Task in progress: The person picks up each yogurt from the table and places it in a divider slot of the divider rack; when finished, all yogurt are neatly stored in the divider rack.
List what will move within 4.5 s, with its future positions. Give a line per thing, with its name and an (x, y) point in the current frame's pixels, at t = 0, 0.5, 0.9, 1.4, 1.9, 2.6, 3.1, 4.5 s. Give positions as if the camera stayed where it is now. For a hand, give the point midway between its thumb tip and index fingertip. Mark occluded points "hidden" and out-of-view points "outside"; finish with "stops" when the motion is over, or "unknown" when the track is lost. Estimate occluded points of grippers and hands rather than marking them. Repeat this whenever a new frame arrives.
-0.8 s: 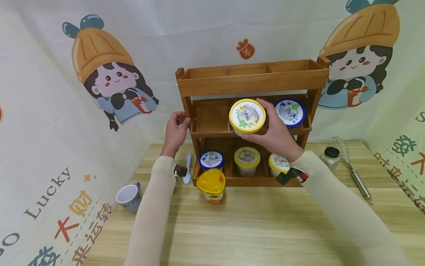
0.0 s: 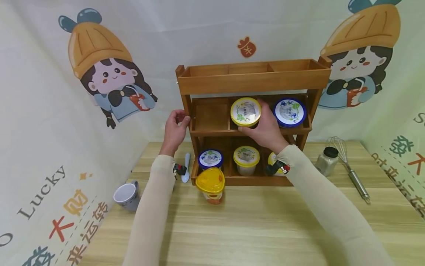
yogurt cup with triangular yellow lid: (211, 185) (211, 185) (211, 185) (211, 185) (211, 185) (211, 185) (209, 185) (213, 144)
right hand: (241, 116) (244, 119) (246, 126) (248, 142) (232, 163) (214, 177) (207, 180) (210, 142)

